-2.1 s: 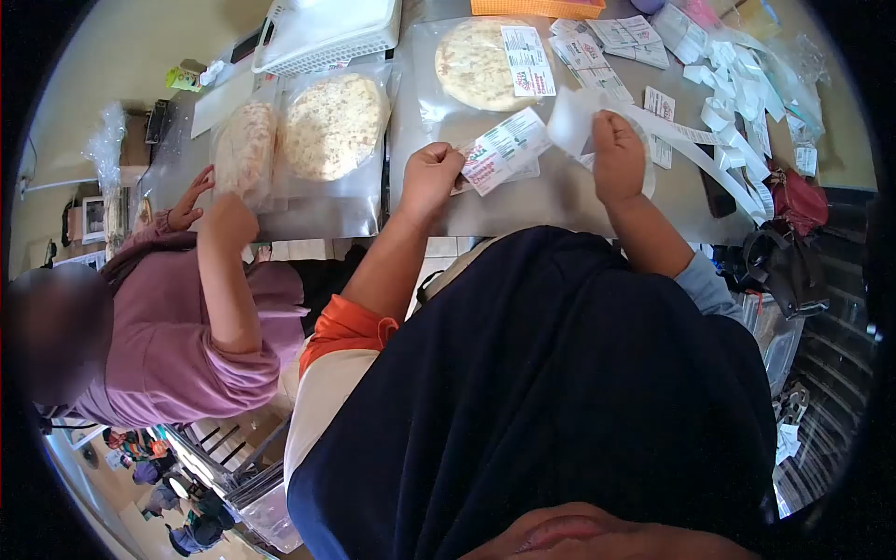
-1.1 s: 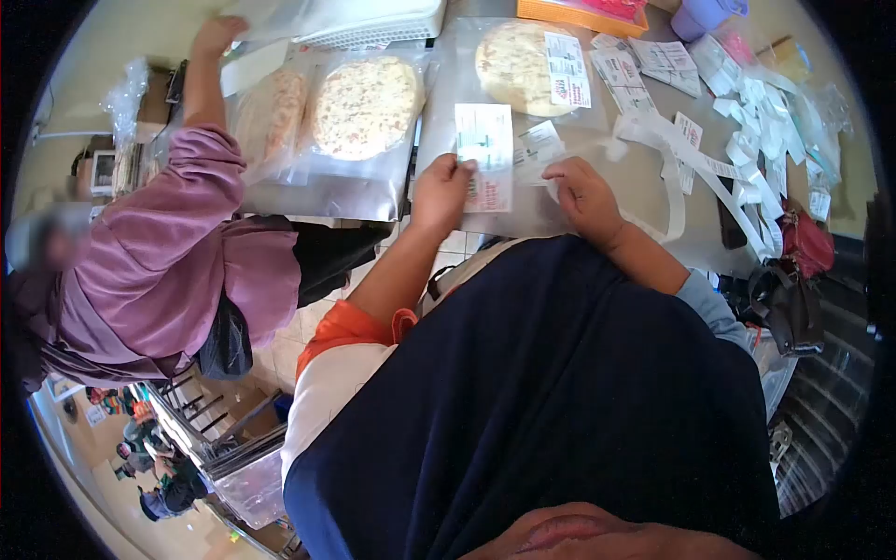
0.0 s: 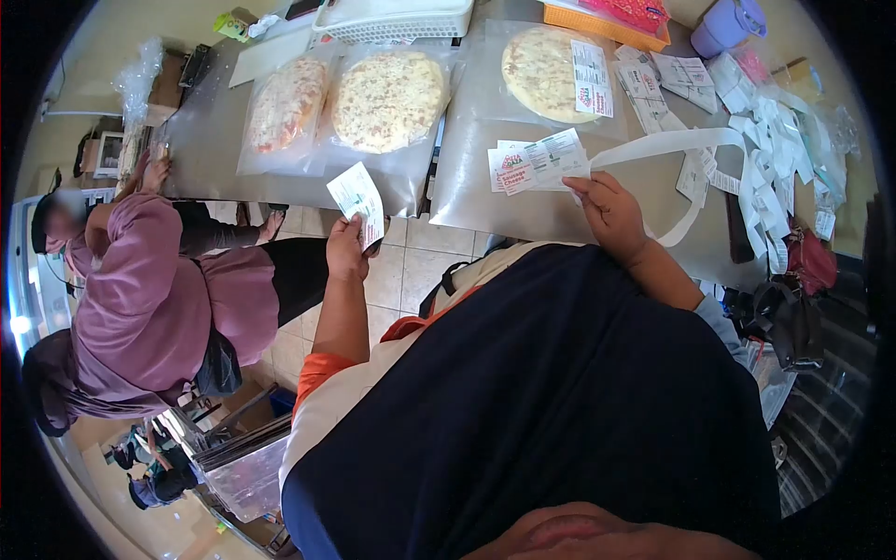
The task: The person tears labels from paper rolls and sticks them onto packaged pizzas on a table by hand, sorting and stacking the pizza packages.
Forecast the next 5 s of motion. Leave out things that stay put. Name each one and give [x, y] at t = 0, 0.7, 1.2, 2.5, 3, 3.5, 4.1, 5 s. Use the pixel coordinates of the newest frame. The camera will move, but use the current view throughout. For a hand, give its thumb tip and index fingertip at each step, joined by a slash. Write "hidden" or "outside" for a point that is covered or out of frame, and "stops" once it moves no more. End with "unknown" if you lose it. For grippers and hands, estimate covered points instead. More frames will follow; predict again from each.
printed pizza label: [357, 203] [374, 104] stops
printed pizza label: [545, 160] [547, 160] [573, 155] [563, 152] [564, 153] [559, 160] [559, 159] [404, 140]
long white sticker backing strip: [658, 143] [669, 136] [643, 117] [621, 131] [620, 129] [610, 132] [702, 117] [709, 120]
left hand: [357, 214]/[359, 212] [365, 130]/[371, 126] [557, 179]/[560, 163] [545, 173]/[536, 173] [556, 175]/[533, 166] [528, 189]/[506, 150] [527, 177]/[513, 144] [393, 170]/[399, 167]
right hand: [584, 197]/[570, 182] [588, 202]/[573, 175] [604, 176]/[599, 149] [586, 192]/[575, 176] [590, 187]/[576, 178] [618, 175]/[605, 163] [730, 123]/[743, 105] [570, 175]/[576, 168]

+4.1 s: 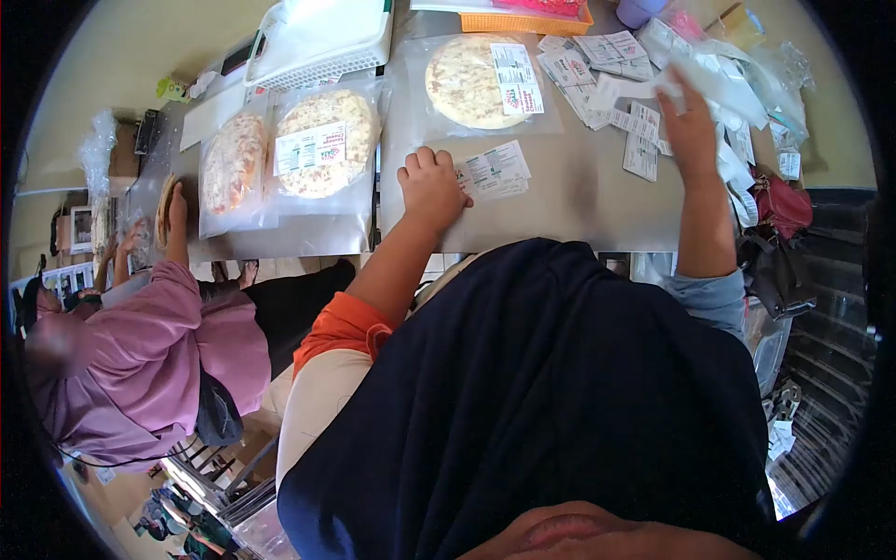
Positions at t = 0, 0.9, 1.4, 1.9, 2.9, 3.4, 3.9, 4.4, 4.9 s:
bagged cheese pizza: [326, 143] [326, 143] [325, 137] [354, 151] [477, 78] stops
printed pizza label: [311, 148] [311, 148] [298, 149] [354, 115] [493, 59] stops
printed pizza label: [491, 168] [338, 182] [332, 164] [323, 5] [313, 240] [316, 225] [313, 142] stops
printed pizza label: [504, 186] [494, 178] [487, 174] stops
printed pizza label: [446, 184] [446, 184] [446, 184] [446, 184] [446, 184] [446, 184] [446, 184] [446, 184] [563, 157]
left hand: [465, 192]/[444, 162] [336, 212]/[341, 208] [327, 187]/[330, 186] [283, 53]/[293, 57] [327, 264]/[331, 262] [329, 248]/[335, 246] [313, 159]/[318, 156] [380, 214]/[363, 185] [339, 175]/[340, 166]
right hand: [659, 91]/[671, 68] [507, 180]/[514, 172] [504, 190]/[505, 198] [570, 219]/[564, 223] [540, 228]/[538, 225] [526, 226]/[525, 225] [534, 233]/[530, 227] [568, 187]/[575, 177] [574, 139]/[587, 116]

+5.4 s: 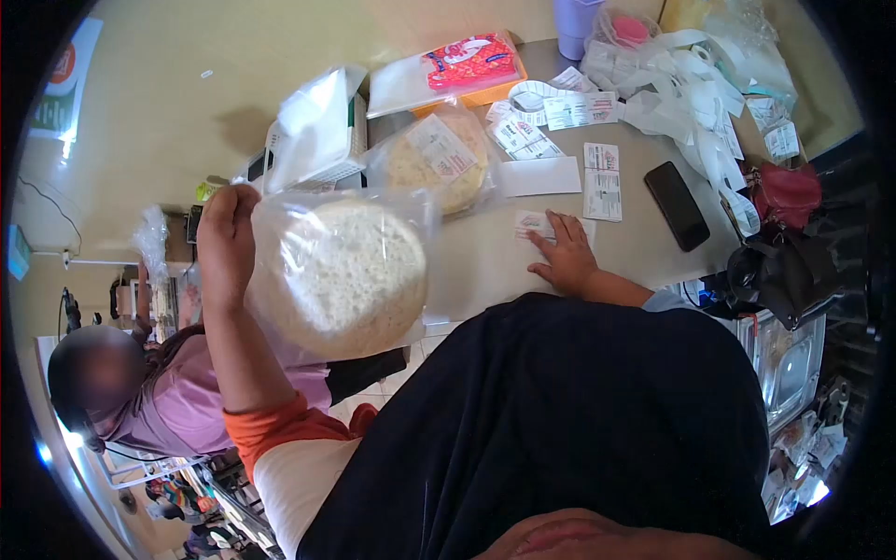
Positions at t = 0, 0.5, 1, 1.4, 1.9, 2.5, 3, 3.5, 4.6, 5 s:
bagged cheese pizza: [346, 276] [422, 166] [422, 166] [422, 166] [422, 166] [422, 166] [422, 166] [422, 166] [424, 167] [430, 158]
printed pizza label: [357, 204] [404, 160] [404, 160] [404, 160] [404, 160] [404, 160] [404, 160] [404, 160] [405, 161] [406, 148]
printed pizza label: [539, 176] [539, 176] [532, 180] [562, 168] [544, 238] [526, 213] [524, 208] [534, 194] [545, 206] [610, 256]
printed pizza label: [543, 227] [548, 241] [551, 246] [506, 222] [513, 221] [517, 238] [521, 233] [537, 221] [544, 235] [594, 292]
left hand: [243, 202]/[247, 196] [427, 225]/[414, 208] [540, 271]/[519, 228] [508, 237]/[508, 239] [500, 235]/[510, 236] [512, 242]/[511, 238] [512, 243]/[509, 241] [525, 229]/[532, 224] [403, 221]/[404, 217] [370, 192]/[374, 197]
right hand: [536, 266]/[536, 230] [543, 263]/[540, 227] [563, 182]/[560, 151] [580, 184]/[575, 172] [569, 217]/[556, 212] [586, 114]/[578, 86] [602, 114]/[596, 103] [549, 230]/[546, 223] [556, 242]/[553, 219] [592, 295]/[594, 282]

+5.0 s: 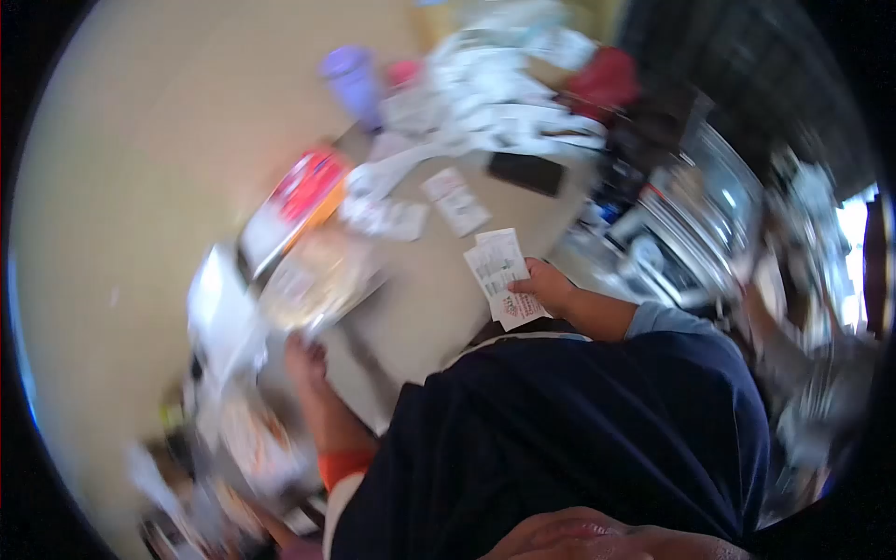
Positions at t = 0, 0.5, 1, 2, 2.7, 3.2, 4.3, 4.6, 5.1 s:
bagged cheese pizza: [319, 277] [296, 316] [734, 302] [773, 289] [774, 280] stops
printed pizza label: [297, 280] [473, 302] [738, 317] [778, 288] [776, 281] stops
printed pizza label: [504, 249] [649, 321] [717, 394] hidden [767, 320] hidden hidden hidden hidden
printed pizza label: [505, 283] [612, 337] [684, 396] [676, 432] [729, 326] [834, 262] [807, 204] [805, 200] [825, 195]
left hand: [292, 331]/[298, 334] [258, 307]/[249, 293] [773, 309]/[770, 295] [765, 322]/[759, 327] [750, 312]/[753, 316] [744, 206]/[740, 178] [742, 198]/[741, 177] stops
right hand: [507, 286]/[503, 276] [626, 354]/[633, 346] [702, 414]/[703, 407] [689, 436]/[690, 433] [755, 319]/[754, 314] [839, 270]/[837, 269] [812, 206]/[813, 208] [813, 208]/[815, 210] [844, 189]/[845, 188]

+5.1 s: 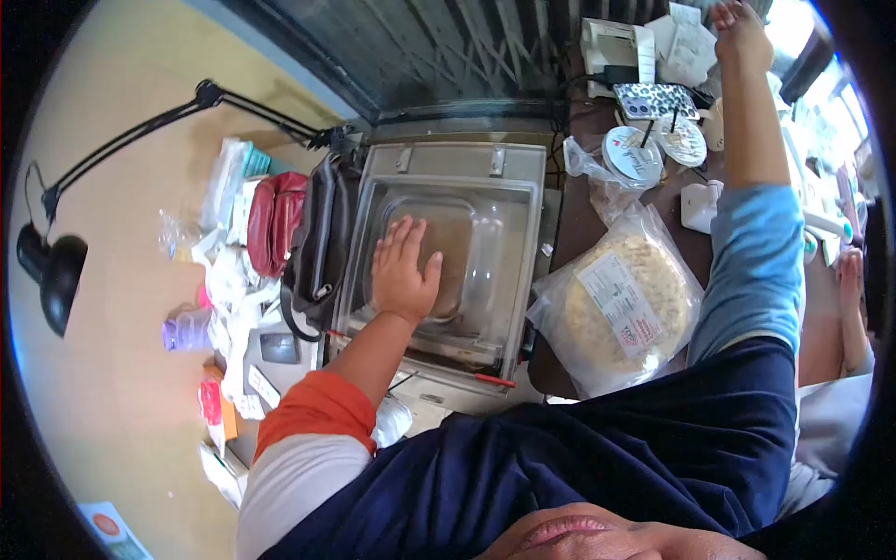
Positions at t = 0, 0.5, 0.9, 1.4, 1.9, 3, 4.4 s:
printed pizza label: [262, 385] [262, 385] [262, 385] [262, 385] [262, 385] [271, 374] [277, 477]
left hand: [435, 257]/[423, 224] [417, 269]/[400, 239] [309, 363]/[299, 352] [288, 464]/[280, 461] [296, 479]/[283, 478] [294, 492]/[280, 485] [275, 487]/[275, 487]
right hand: [717, 5]/[718, 0] [405, 283]/[428, 246] [418, 310]/[428, 277] [422, 300]/[434, 267] [405, 320]/[419, 300] [289, 394]/[283, 364] [275, 465]/[276, 463]

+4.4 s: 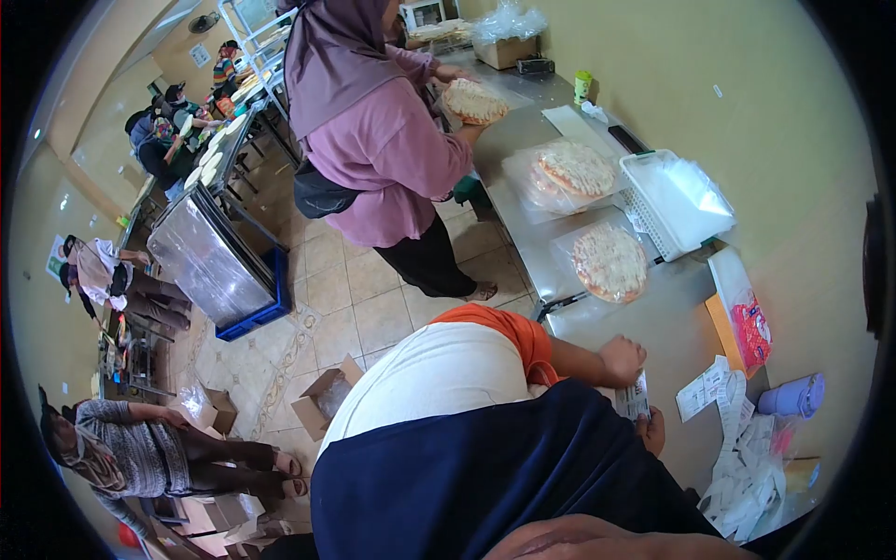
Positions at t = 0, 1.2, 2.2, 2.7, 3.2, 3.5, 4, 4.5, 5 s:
long white strip of printed stickers: hidden [742, 461] [742, 487] [738, 483] [736, 475] [731, 465] [752, 477] [748, 464] [753, 451]
left hand: [632, 372]/[633, 361] [643, 384]/[641, 379] [627, 382]/[633, 370] stops
right hand: [642, 417]/[644, 410] [670, 452]/[678, 449] [727, 509]/[731, 506] [721, 507]/[728, 502] [700, 483]/[703, 486] [673, 471]/[674, 468] [735, 495]/[738, 495] [734, 428]/[745, 431] [753, 463]/[757, 460]

